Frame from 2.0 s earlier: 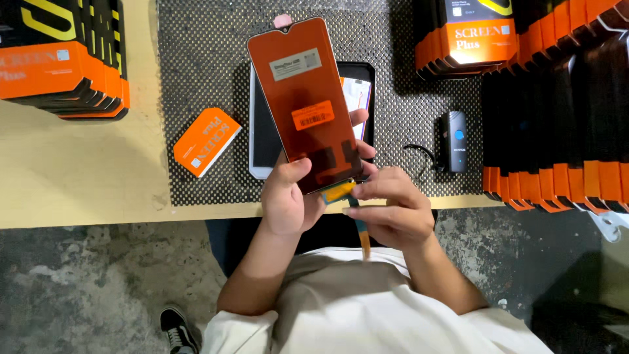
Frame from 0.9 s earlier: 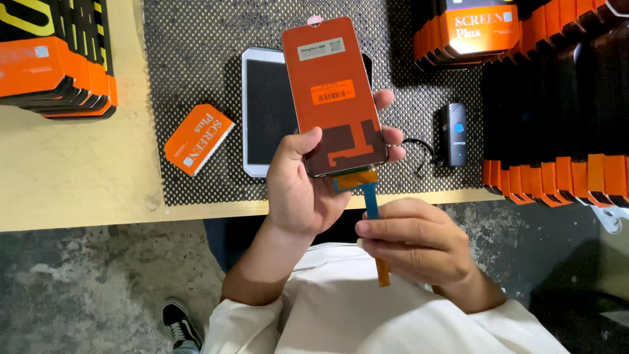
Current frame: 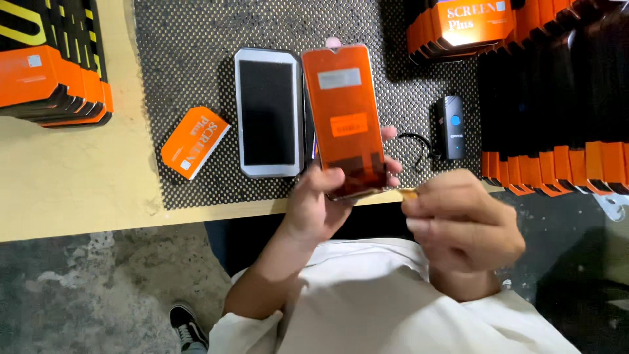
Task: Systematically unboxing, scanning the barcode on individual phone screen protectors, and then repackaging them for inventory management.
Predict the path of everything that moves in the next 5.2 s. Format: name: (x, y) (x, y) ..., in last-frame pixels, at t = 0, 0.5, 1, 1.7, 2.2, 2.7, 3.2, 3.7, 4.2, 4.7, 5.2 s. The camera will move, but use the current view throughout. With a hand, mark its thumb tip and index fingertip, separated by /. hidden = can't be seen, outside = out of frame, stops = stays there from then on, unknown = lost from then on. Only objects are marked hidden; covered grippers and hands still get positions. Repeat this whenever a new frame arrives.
phone screen with orange back and flex cable: (345, 121) (336, 146) (334, 142) (307, 133) (320, 152) (321, 151) (324, 144) (324, 145) (322, 143) (310, 132) (377, 118)
small black barcode scanner: (453, 127) (453, 127) (453, 127) (453, 127) (456, 131) (461, 142) (445, 220) (445, 215) (455, 107) (451, 119) (451, 119)
left hand: (343, 173)/(380, 134) (361, 228)/(373, 169) (363, 212)/(380, 163) (351, 204)/(353, 147) (349, 227)/(370, 194) (343, 224)/(359, 169) (345, 214)/(359, 161) (345, 216)/(360, 163) (345, 204)/(356, 159) (333, 188)/(328, 137) (378, 175)/(344, 125)
right hand: (425, 229)/(414, 225) (370, 218)/(369, 198) (368, 217)/(365, 201) (411, 263)/(403, 258) (435, 154)/(453, 124) (446, 149)/(459, 131) (443, 245)/(451, 228) (441, 240)/(453, 220) (447, 116)/(445, 100) (420, 163)/(438, 125) (372, 169)/(373, 131)

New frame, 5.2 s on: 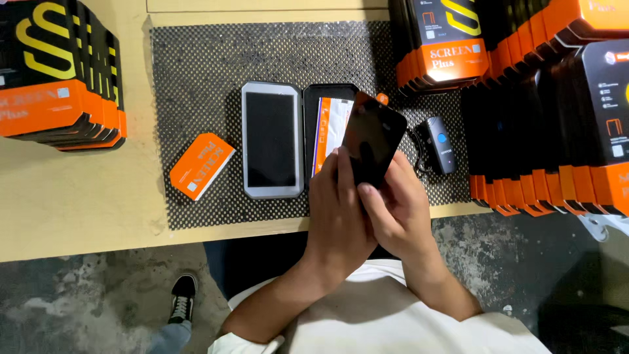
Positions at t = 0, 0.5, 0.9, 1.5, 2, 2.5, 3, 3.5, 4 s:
phone screen with orange back and flex cable: (371, 143) (346, 136) (330, 139) (332, 137) hidden hidden hidden hidden hidden
black hinged screen box with yellow logo: (303, 141) (303, 141) (300, 140) (326, 138) (334, 135) (334, 137) (370, 167) (369, 176) (379, 156)
orange Screen Plus cardboard sleeve: (201, 166) (201, 166) (201, 166) (201, 166) (201, 166) (201, 166) (201, 166) (200, 174) (295, 183)
left hand: (373, 195)/(341, 149) (279, 197)/(256, 177) (280, 191)/(253, 164) (316, 193)/(294, 155) (366, 198)/(360, 165) (362, 196)/(360, 165) (294, 221)/(312, 177) (195, 215)/(203, 139) (309, 226)/(280, 137)
right hand: (367, 189)/(368, 155) (353, 144)/(374, 90) (339, 146)/(353, 106) (354, 141)/(356, 106) (366, 159)/(357, 131) (361, 156)/(357, 128) (401, 153)/(401, 156) (399, 157)/(396, 157) (420, 147)/(415, 143)

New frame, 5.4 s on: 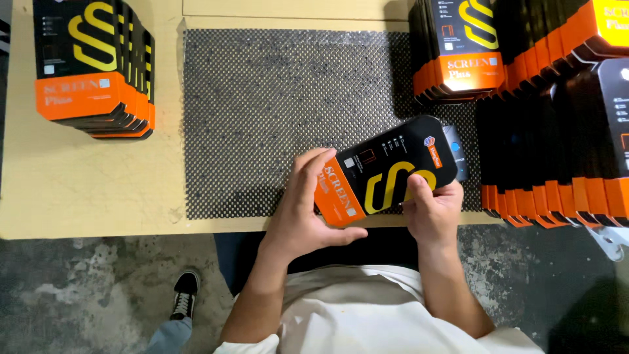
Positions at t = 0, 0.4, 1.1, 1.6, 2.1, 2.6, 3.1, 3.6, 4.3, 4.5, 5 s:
black hinged screen box with yellow logo: (386, 170) (396, 141) (469, 25) (463, 23) (473, 33) stops
orange Screen Plus cardboard sleeve: (336, 193) (379, 193) (451, 72) (459, 61) (477, 67) stops
black hinged screen box with yellow logo: (77, 54) (77, 54) (77, 54) (77, 54) (67, 61) (141, 101) (367, 164) (412, 149) (356, 155) (354, 151) (347, 146)
orange Screen Plus cardboard sleeve: (78, 95) (78, 95) (78, 95) (78, 95) (75, 105) (136, 157) (338, 201) (325, 201) (223, 163) stops
left hand: (366, 232)/(334, 146) (364, 197)/(354, 156) (335, 199)/(337, 181) (285, 177)/(284, 167) (129, 100)/(47, 76) (188, 150)/(124, 119) (361, 219)/(344, 172) (343, 227)/(331, 178) (350, 224)/(322, 151) (376, 213)/(357, 156) (375, 205)/(353, 157)
right hand: (410, 170)/(412, 171) (414, 174)/(450, 113) (445, 56)/(502, 8) (437, 51)/(491, 15) (357, 195)/(349, 184) (359, 198)/(352, 194) (386, 175)/(392, 159) (428, 160)/(438, 146) (375, 152)/(383, 111) (370, 147)/(382, 104) (363, 184)/(395, 135)

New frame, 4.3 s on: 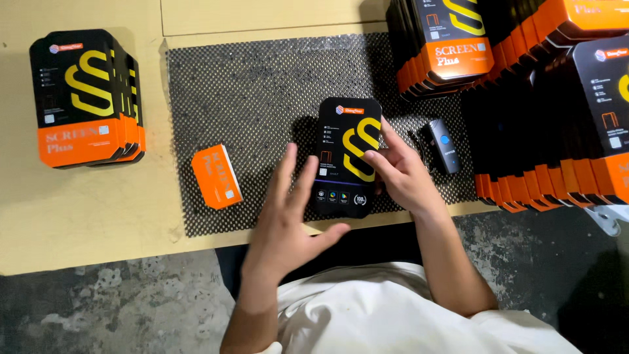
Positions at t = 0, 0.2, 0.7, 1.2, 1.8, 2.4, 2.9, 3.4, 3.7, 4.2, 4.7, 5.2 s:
black hinged screen box with yellow logo: (348, 157) (345, 154) (338, 150) (336, 151) (334, 152) (308, 156) stops
phone screen with orange back and flex cable: hidden hidden hidden (341, 153) (341, 153) (341, 153) (337, 154) (342, 153) (364, 167) (360, 177) (340, 148) (337, 141)
left hand: (349, 226)/(314, 157) (373, 213)/(349, 159) (371, 204)/(346, 159) (329, 196)/(303, 146) (320, 197)/(308, 153) (293, 203)/(271, 177) (346, 204)/(343, 193) (333, 215)/(327, 209) (356, 241)/(357, 219) (360, 230)/(362, 225) (347, 213)/(339, 224) (345, 207)/(334, 208)
right hand: (366, 153)/(371, 111) (361, 148)/(369, 105) (358, 185)/(384, 134) (368, 176)/(374, 135) (361, 181)/(374, 134) (358, 159)/(356, 131) (346, 106)/(350, 108) (358, 102)/(366, 93) (387, 99)/(376, 95) (364, 125)/(364, 126) (389, 280)/(387, 272) (456, 263)/(455, 260)

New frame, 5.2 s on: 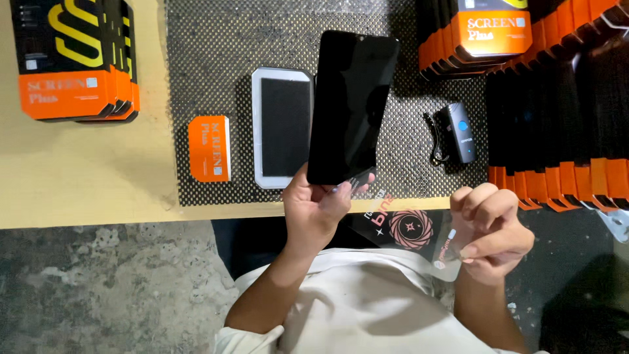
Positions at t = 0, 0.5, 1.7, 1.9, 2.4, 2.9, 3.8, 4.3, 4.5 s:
phone screen with orange back and flex cable: (351, 110) (354, 108) (343, 104) (341, 103) (362, 122) (383, 140) (371, 139) (369, 138) (378, 144)
left hand: (350, 185)/(338, 185) (359, 182)/(344, 175) (331, 176)/(318, 204) (332, 188)/(328, 206) (331, 189)/(340, 181) (353, 199)/(354, 185) (352, 204)/(351, 192) (350, 201)/(349, 187) (354, 205)/(352, 188)
right hand: (463, 254)/(463, 251) (485, 218)/(486, 210) (264, 261)/(257, 265) (261, 274)/(261, 275) (376, 258)/(377, 257) (413, 83)/(423, 80) (446, 118)/(405, 98) (452, 146)/(417, 143) (388, 196)/(376, 173)

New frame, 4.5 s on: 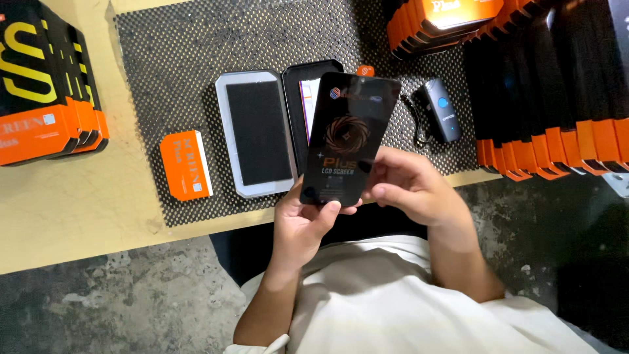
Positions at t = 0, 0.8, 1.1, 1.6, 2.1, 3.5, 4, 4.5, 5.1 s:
phone screen with orange back and flex cable: (349, 140) (330, 133) (318, 123) (302, 117) (315, 121) (301, 105) (327, 142) (326, 139) (304, 139)
left hand: (339, 203)/(335, 185) (354, 198)/(336, 129) (315, 176)/(330, 131) (287, 158)/(335, 121) (295, 151)/(342, 114) (298, 136)/(332, 104) (355, 221)/(351, 162) (358, 208)/(349, 160) (351, 204)/(348, 160)
right hand: (372, 189)/(358, 167) (346, 194)/(346, 147) (342, 207)/(372, 143) (346, 226)/(341, 228) (362, 215)/(344, 215) (375, 246)/(370, 237) (369, 209)/(369, 189) (366, 209)/(363, 191) (420, 257)/(396, 229)

